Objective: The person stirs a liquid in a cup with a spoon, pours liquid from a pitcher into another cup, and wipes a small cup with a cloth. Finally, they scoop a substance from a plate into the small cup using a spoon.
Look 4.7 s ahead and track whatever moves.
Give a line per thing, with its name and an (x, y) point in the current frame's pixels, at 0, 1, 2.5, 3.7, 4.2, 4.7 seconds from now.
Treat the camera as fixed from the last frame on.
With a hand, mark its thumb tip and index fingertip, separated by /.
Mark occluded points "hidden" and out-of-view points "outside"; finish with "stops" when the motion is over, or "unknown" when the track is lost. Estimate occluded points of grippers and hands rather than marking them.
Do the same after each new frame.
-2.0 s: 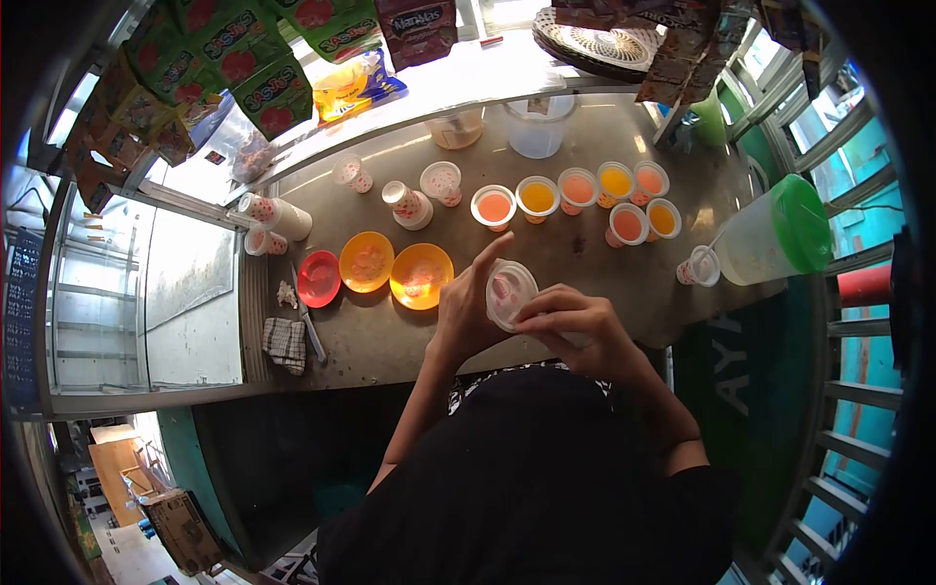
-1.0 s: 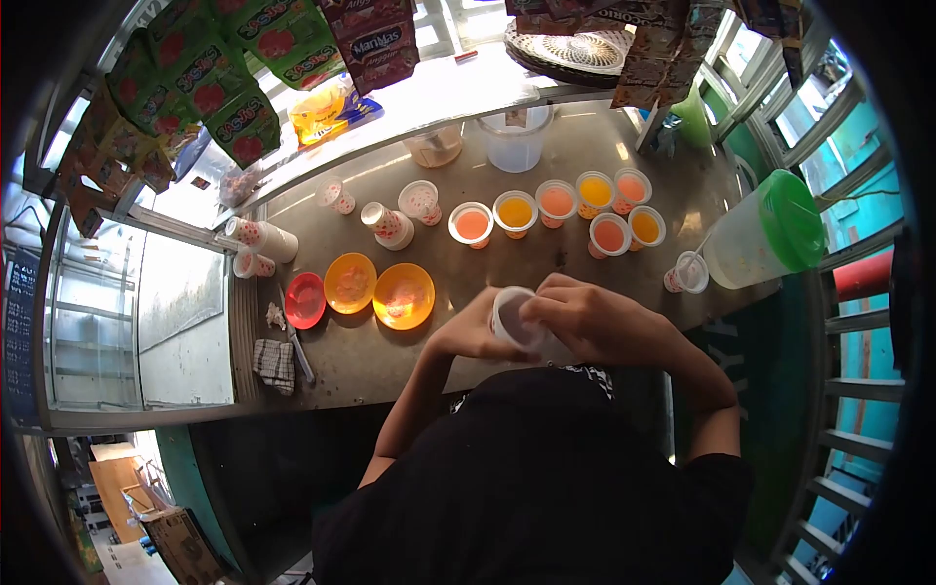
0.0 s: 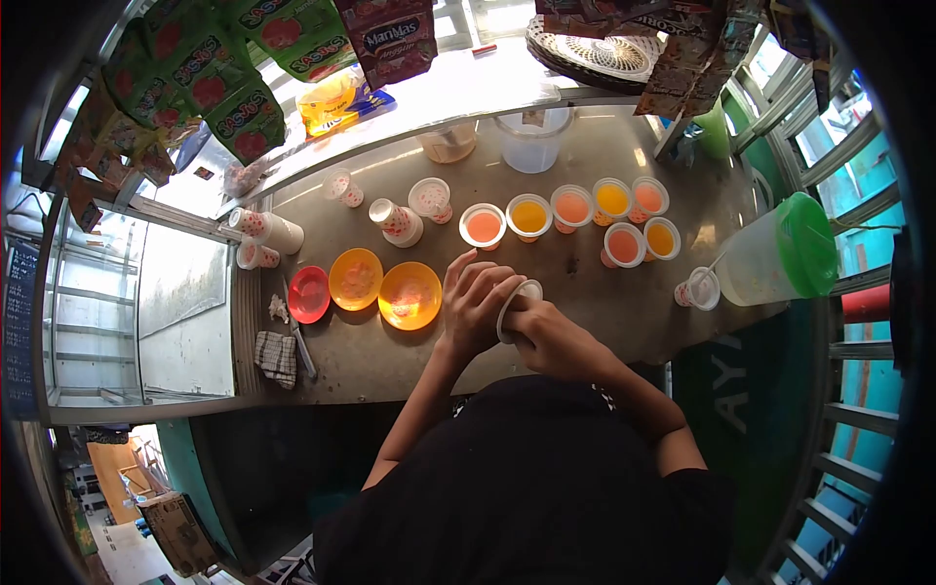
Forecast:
white plastic cup with red dots: (515, 310) (573, 252) (476, 297) (464, 333) (335, 352) (306, 342)
left hand: (521, 300)/(521, 277) (536, 304)/(513, 261) (475, 271)/(486, 257) (448, 331)/(466, 317) (314, 360)/(325, 346) (296, 347)/(313, 332)
right hand: (512, 340)/(500, 329) (568, 286)/(559, 256) (466, 372)/(466, 300) (461, 378)/(459, 358) (460, 307)/(468, 283) (427, 197)/(433, 198)

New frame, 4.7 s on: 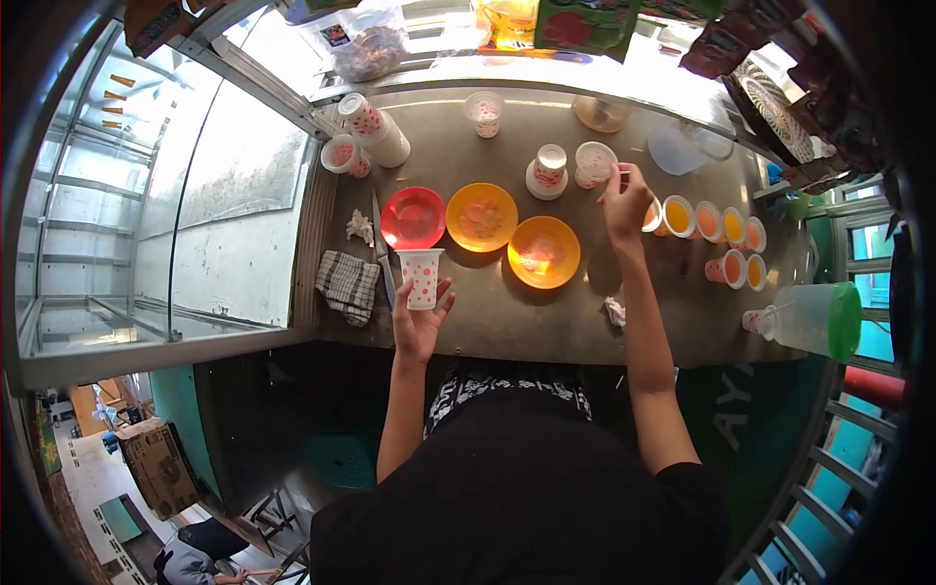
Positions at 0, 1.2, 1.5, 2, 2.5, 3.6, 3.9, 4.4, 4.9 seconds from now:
white plastic cup with red dots: (420, 278) (461, 152) (460, 151) (459, 151) (447, 152) (450, 156) (427, 158) (445, 210) (431, 241)
white plastic spoon: (610, 171) (494, 214) (499, 210) (497, 194) (508, 188) (500, 200) (507, 206) (506, 174) (515, 193)
left hand: (411, 282)/(426, 268) (460, 165)/(468, 157) (459, 165)/(468, 158) (454, 161)/(473, 160) (443, 168)/(471, 166) (442, 172)/(474, 167) (434, 177)/(427, 161) (451, 239)/(428, 206) (439, 259)/(416, 234)
right hand: (611, 166)/(612, 168) (488, 240)/(492, 234) (510, 230)/(512, 226) (519, 200)/(519, 199) (502, 191)/(505, 188) (496, 198)/(496, 199) (507, 199)/(505, 202) (510, 173)/(507, 172) (518, 188)/(517, 189)

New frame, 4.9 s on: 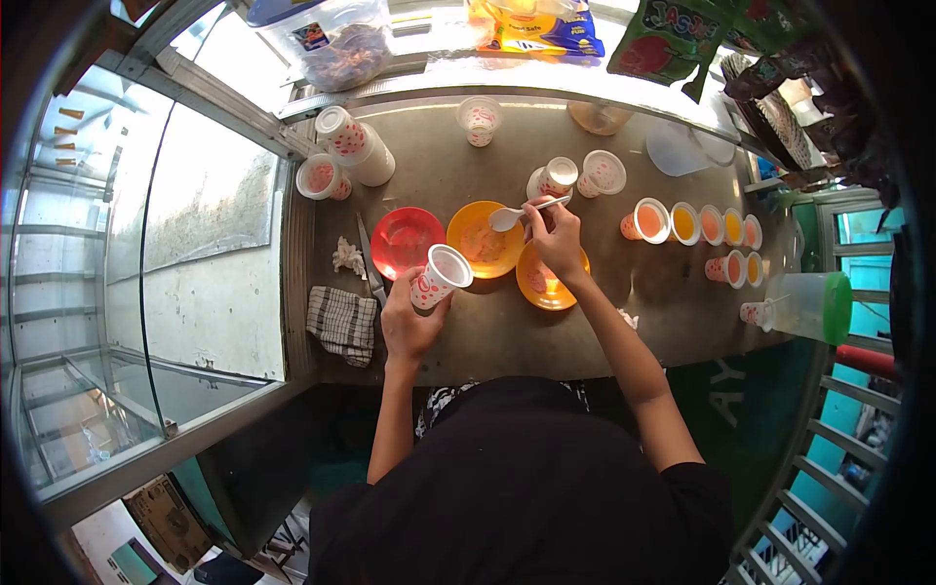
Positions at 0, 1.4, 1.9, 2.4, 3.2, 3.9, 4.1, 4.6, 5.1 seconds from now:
white plastic cup with red dots: (440, 276) (459, 298) (602, 312) (714, 320) (788, 332) stops
white plastic cup with red dots: (756, 313) (756, 313) (756, 313) (756, 313) (807, 335) (724, 324) (725, 320) (718, 325) (704, 323)
white plastic spoon: (524, 212) (518, 244) (614, 308) (720, 323) hidden hidden (753, 330) stops
white plastic spoon: hidden hidden hidden (779, 305) (835, 321) (772, 317) (771, 308) (756, 314) (767, 313)
left hand: (447, 292)/(419, 267) (469, 317)/(440, 295) (623, 339)/(615, 305) (709, 332)/(715, 306) (790, 345)/(799, 306) (734, 338)/(740, 313) (734, 335)/(741, 309) (725, 341)/(732, 312) (710, 341)/(717, 308)
right hand: (527, 207)/(525, 207) (527, 238)/(521, 239) (706, 331)/(735, 316) (758, 336)/(782, 301) (810, 353)/(832, 312) (773, 299)/(763, 302) (772, 290)/(762, 298) (774, 289)/(762, 300) (785, 306)/(773, 307)

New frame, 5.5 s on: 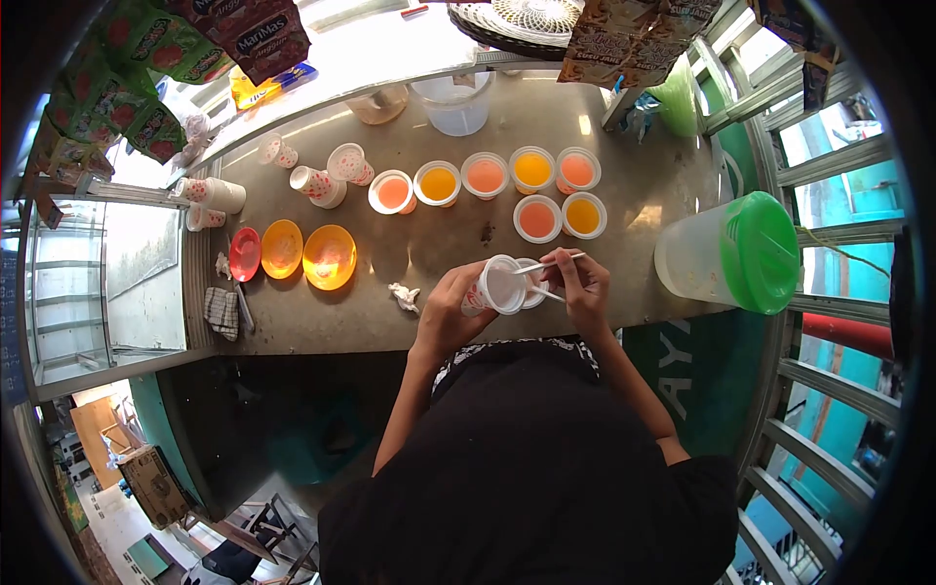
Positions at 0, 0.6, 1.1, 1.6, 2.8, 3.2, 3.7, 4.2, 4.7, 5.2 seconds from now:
white plastic cup with red dots: (497, 287) (485, 288) (495, 286) (491, 288) (488, 290) (465, 295) (473, 309) stops
white plastic spoon: (537, 266) (554, 270) (535, 271) (540, 275) (535, 279) (548, 274) (451, 291) stops
left hand: (495, 308)/(488, 264) (483, 308)/(477, 266) (493, 308)/(488, 264) (490, 309)/(484, 267) (487, 312)/(482, 269) (469, 314)/(460, 275) (479, 325)/(469, 295) (383, 306)/(378, 273) (308, 179)/(293, 164) (295, 193)/(288, 177)
right hand: (560, 254)/(544, 260) (607, 250)/(586, 257) (558, 268)/(543, 267) (588, 258)/(570, 264) (583, 262)/(565, 268) (605, 266)/(584, 268) (513, 323)/(515, 289) (576, 267)/(578, 243) (332, 309)/(328, 294) (309, 229)/(334, 183)

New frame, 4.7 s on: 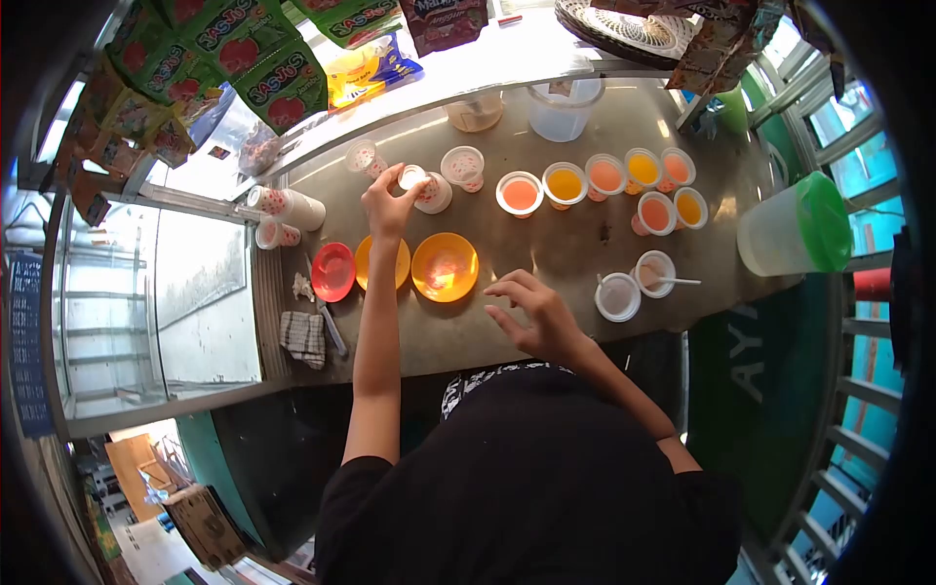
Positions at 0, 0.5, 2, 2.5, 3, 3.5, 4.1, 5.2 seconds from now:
white plastic cup with red dots: (417, 183) (417, 197) (388, 181) (486, 319) (492, 326) (497, 331) (460, 314) (478, 356)
crumpled white tissue: (534, 300) (534, 300) (534, 300) (534, 300) (531, 293) (510, 306) (476, 326) (499, 337)
short stack of red-dotted cups: (430, 193) (437, 209) (427, 212) stops
left hand: (425, 180)/(402, 166) (421, 192)/(405, 177) (383, 180)/(366, 163) (501, 333)/(505, 300) (499, 345)/(492, 298) (487, 313)/(511, 308) (433, 287)/(474, 264) (491, 366)/(509, 327)
right hand: (496, 309)/(493, 292) (425, 235)/(452, 186) (426, 233)/(444, 194) (550, 329)/(556, 305) (534, 313)/(530, 294) (517, 328)/(503, 316) (482, 336)/(471, 328) (519, 334)/(500, 326)

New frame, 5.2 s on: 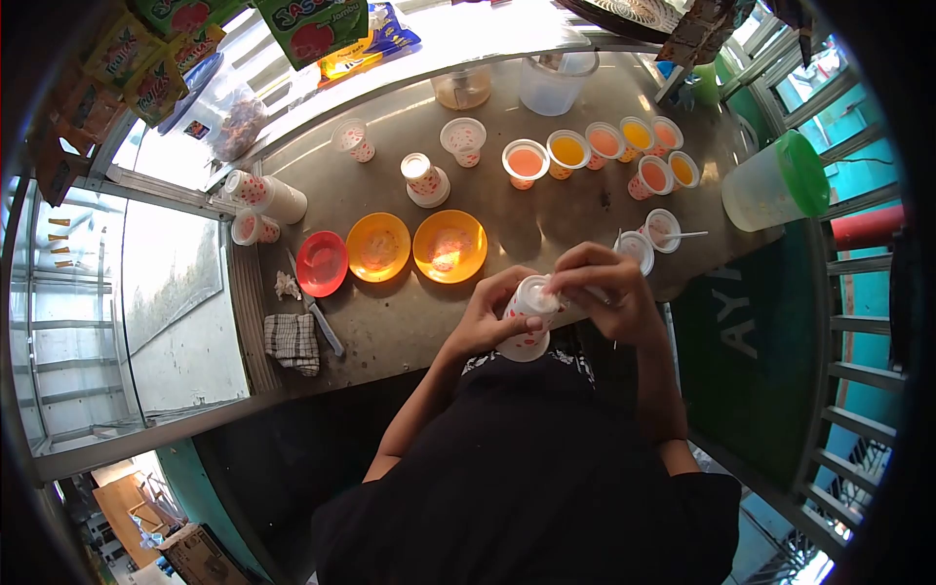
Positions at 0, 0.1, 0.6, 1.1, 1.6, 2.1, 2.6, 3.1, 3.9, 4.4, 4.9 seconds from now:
white plastic cup with red dots: (528, 316) (536, 314) (502, 288) (478, 293) (483, 320) (487, 257) (495, 268) (496, 282) (475, 276) (532, 286) (547, 266)
crumpled white tissue: (544, 294) (541, 274) (506, 281) (507, 311) (529, 341) (526, 304) hidden hidden hidden hidden hidden
left hand: (542, 326)/(549, 284) (544, 324)/(556, 283) (480, 264)/(520, 232) (444, 264)/(505, 244) (426, 286)/(495, 293) (440, 258)/(478, 223) (455, 247)/(498, 241) (477, 247)/(496, 246) (463, 246)/(474, 246) (527, 250)/(529, 255) (520, 236)/(527, 208)
right hand: (570, 285)/(555, 275) (562, 278)/(548, 269) (534, 294)/(524, 292) (534, 320)/(526, 318) (544, 341)/(534, 336) (546, 292)/(517, 292) (531, 300)/(519, 272) (507, 326)/(483, 292) (479, 391)/(488, 303) (496, 381)/(523, 291) (646, 308)/(567, 278)

